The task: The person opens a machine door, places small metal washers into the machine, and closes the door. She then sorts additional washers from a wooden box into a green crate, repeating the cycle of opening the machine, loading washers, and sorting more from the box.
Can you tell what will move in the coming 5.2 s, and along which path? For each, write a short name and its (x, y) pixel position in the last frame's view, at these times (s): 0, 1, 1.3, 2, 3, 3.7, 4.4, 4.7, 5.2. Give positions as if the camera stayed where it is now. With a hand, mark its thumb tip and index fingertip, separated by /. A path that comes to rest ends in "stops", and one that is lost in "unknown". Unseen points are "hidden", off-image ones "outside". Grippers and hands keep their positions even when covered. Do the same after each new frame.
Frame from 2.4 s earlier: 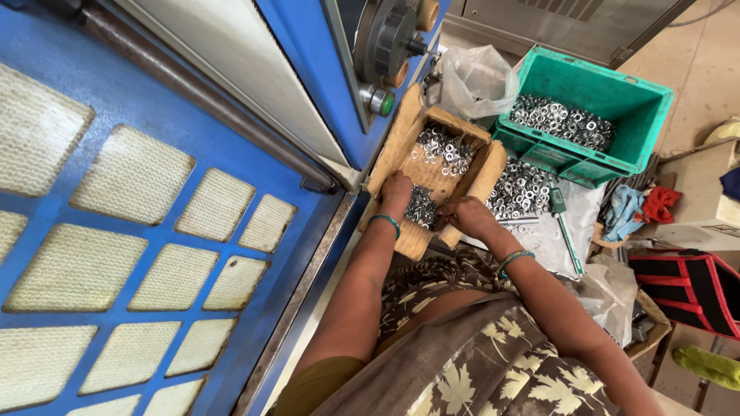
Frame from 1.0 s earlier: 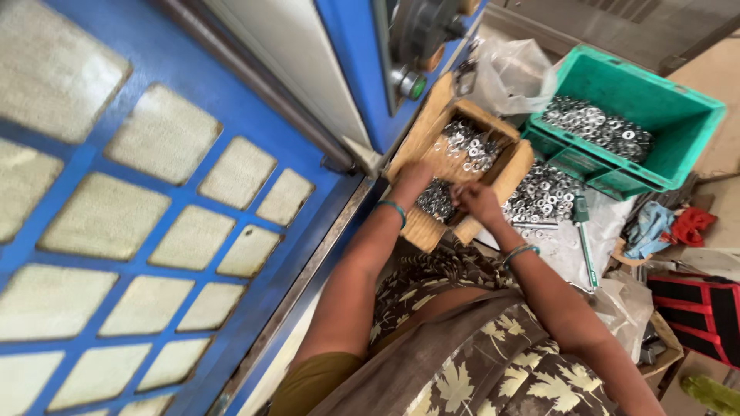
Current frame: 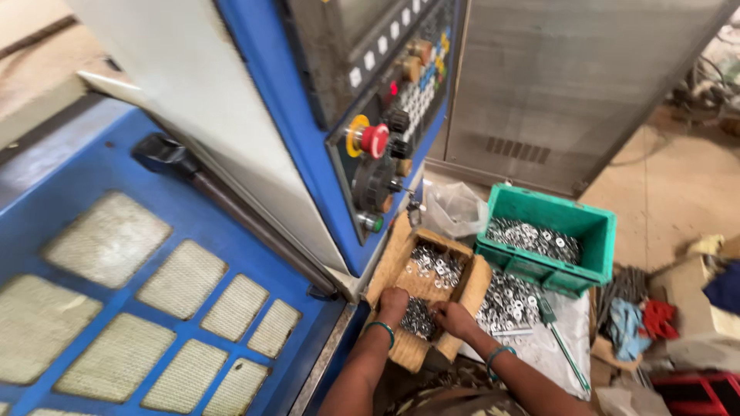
left hand: (400, 297)/(401, 298) (404, 280)/(406, 284) (395, 303)/(392, 305) (391, 305)/(389, 306) (412, 281)/(413, 282) (419, 287)/(417, 287) (423, 280)/(422, 284) (428, 287)/(426, 291) (428, 301)/(427, 294)
right hand: (434, 314)/(428, 310) (433, 310)/(432, 305) (433, 311)/(432, 305) (434, 309)/(433, 305) (439, 311)/(436, 306) (446, 312)/(440, 307) (439, 296)/(432, 294) (433, 294)/(428, 288) (433, 298)/(433, 299)

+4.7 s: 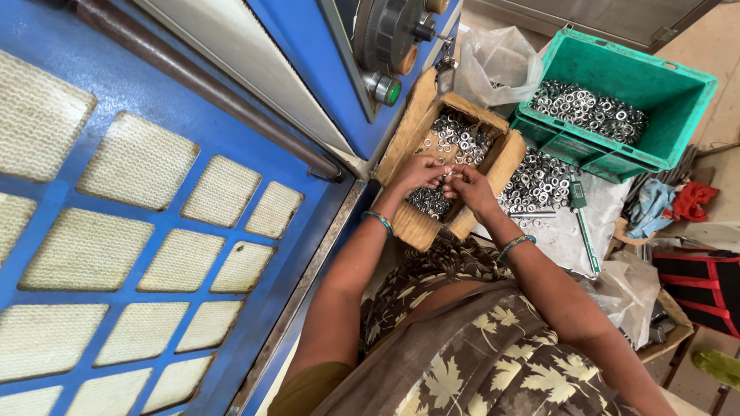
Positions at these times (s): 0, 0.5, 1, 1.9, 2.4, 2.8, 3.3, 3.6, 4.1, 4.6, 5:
small silver washer: (447, 178) (448, 180) (452, 180) (456, 180) (460, 178) (461, 177) (461, 179) (461, 176) (459, 175) (462, 167) (463, 164)
left hand: (447, 169)/(444, 173) (445, 184)/(445, 176) (446, 182)/(449, 175) (455, 176)/(456, 173) (458, 177)/(454, 177) (456, 176)/(458, 177) (457, 179)/(456, 178) (455, 179)/(456, 179) (451, 175)/(451, 173) (456, 167)/(455, 162) (454, 163)/(453, 158)
right hand: (451, 177)/(447, 170) (451, 182)/(450, 182) (459, 176)/(455, 180) (460, 181)/(457, 176) (463, 176)/(462, 173) (466, 175)/(464, 174) (464, 177)/(459, 173) (463, 174)/(460, 173) (464, 172)/(461, 172) (473, 165)/(467, 163) (473, 162)/(467, 160)

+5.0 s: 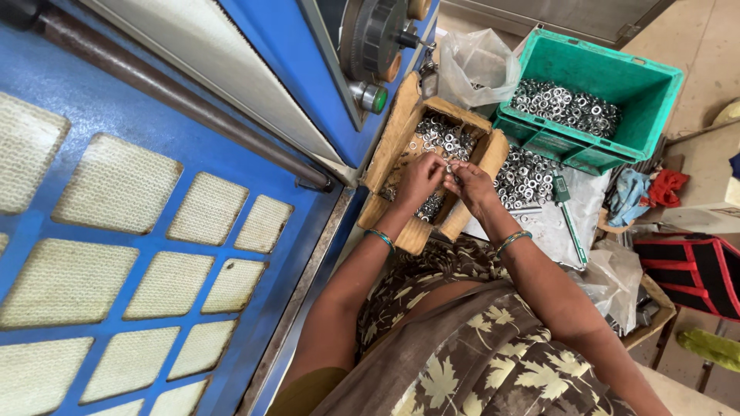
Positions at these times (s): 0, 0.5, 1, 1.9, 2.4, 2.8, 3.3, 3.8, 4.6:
small silver washer: (449, 169) (433, 167) hidden hidden hidden hidden hidden hidden hidden
handful of small dark metal pieces: hidden hidden hidden hidden (404, 177) (385, 195) (376, 200) (371, 202) (361, 202)
left hand: (441, 168)/(439, 164) (424, 168)/(424, 162) (398, 189)/(397, 190) (407, 194)/(409, 194) (389, 162)/(403, 162) (380, 176)/(387, 177) (369, 185)/(378, 183) (364, 190)/(372, 188) (353, 189)/(362, 187)
right hand: (459, 165)/(452, 164) (443, 161)/(439, 156) (445, 146)/(444, 146) (424, 155)/(427, 149) (412, 165)/(407, 160) (404, 153)/(403, 144) (395, 179)/(386, 173) (391, 180)/(396, 174) (385, 193)/(385, 187)

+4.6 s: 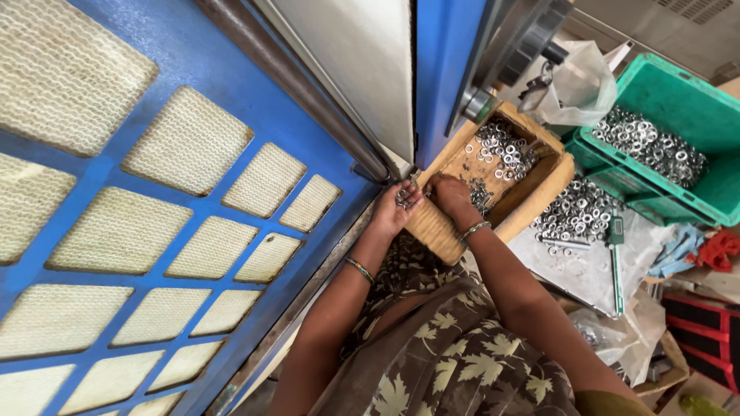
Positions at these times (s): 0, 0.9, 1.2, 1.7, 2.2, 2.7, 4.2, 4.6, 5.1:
right hand: (430, 195)/(431, 188) (428, 179)/(430, 178) (422, 185)/(427, 179) (441, 170)/(438, 170) (429, 197)/(428, 188) (430, 192)/(431, 178) (432, 190)/(435, 183) (431, 183)/(438, 182) (437, 180)/(435, 180)

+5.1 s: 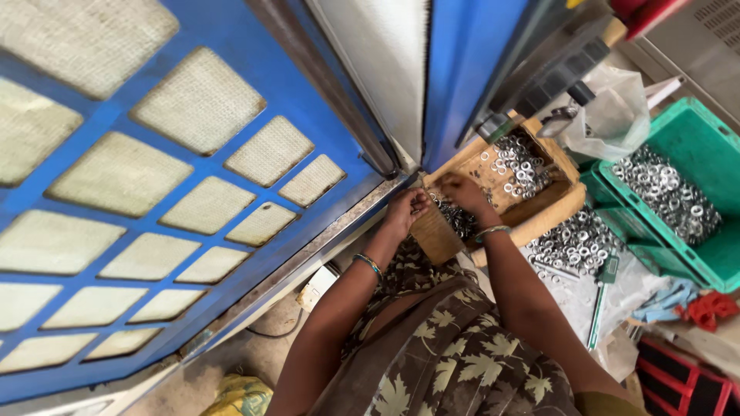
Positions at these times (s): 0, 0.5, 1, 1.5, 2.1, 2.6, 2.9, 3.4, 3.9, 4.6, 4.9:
handful of small dark metal pieces: (415, 206) (431, 205) (448, 204) (466, 204) (543, 179) hidden hidden hidden hidden hidden hidden
left hand: (416, 190)/(422, 193) (418, 181)/(424, 183) (420, 183)/(424, 185) (468, 183)/(482, 186) (459, 224)/(456, 223) (462, 232)/(451, 208) (460, 235)/(450, 206) (462, 236)/(448, 199) stops
right hand: (446, 188)/(444, 188) (428, 189)/(429, 184) (458, 181)/(451, 176) (469, 178)/(456, 183) (558, 166)/(551, 157) (487, 169)/(483, 163) (475, 182)/(471, 170) (460, 194)/(460, 188) (470, 202)/(470, 193) (470, 193)/(471, 185) (470, 182)/(469, 178)

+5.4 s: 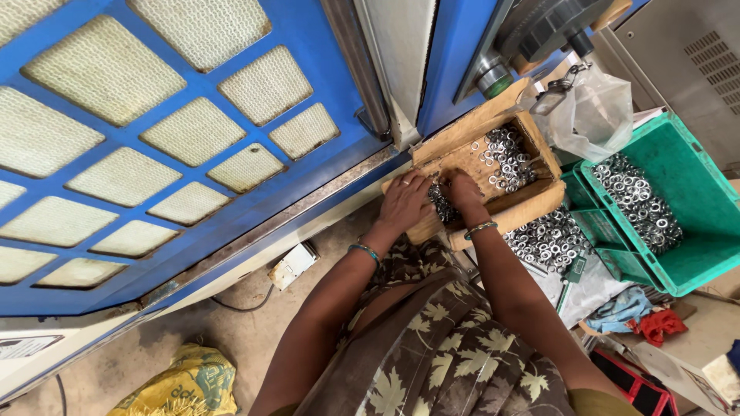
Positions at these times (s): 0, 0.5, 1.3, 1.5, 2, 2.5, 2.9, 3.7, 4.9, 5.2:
small silver washer: hidden (465, 184) (471, 183) (459, 185) (453, 184) (450, 194) (447, 203) (456, 204) (475, 193) (458, 199)
left hand: (433, 208)/(428, 180) (433, 187)/(434, 187) (434, 183)/(436, 180) (445, 184)/(446, 179) (446, 185)/(452, 180) (454, 188)/(444, 186) (454, 196)/(449, 194) (461, 197)/(459, 194) stops
right hand: (442, 189)/(444, 179) (470, 177)/(467, 177) (475, 183)/(470, 174) (463, 187)/(460, 181) (457, 185)/(454, 182) (448, 189)/(444, 183) (446, 200)/(443, 193) (457, 195)/(453, 194) (475, 186)/(468, 184) (458, 191)/(454, 197)

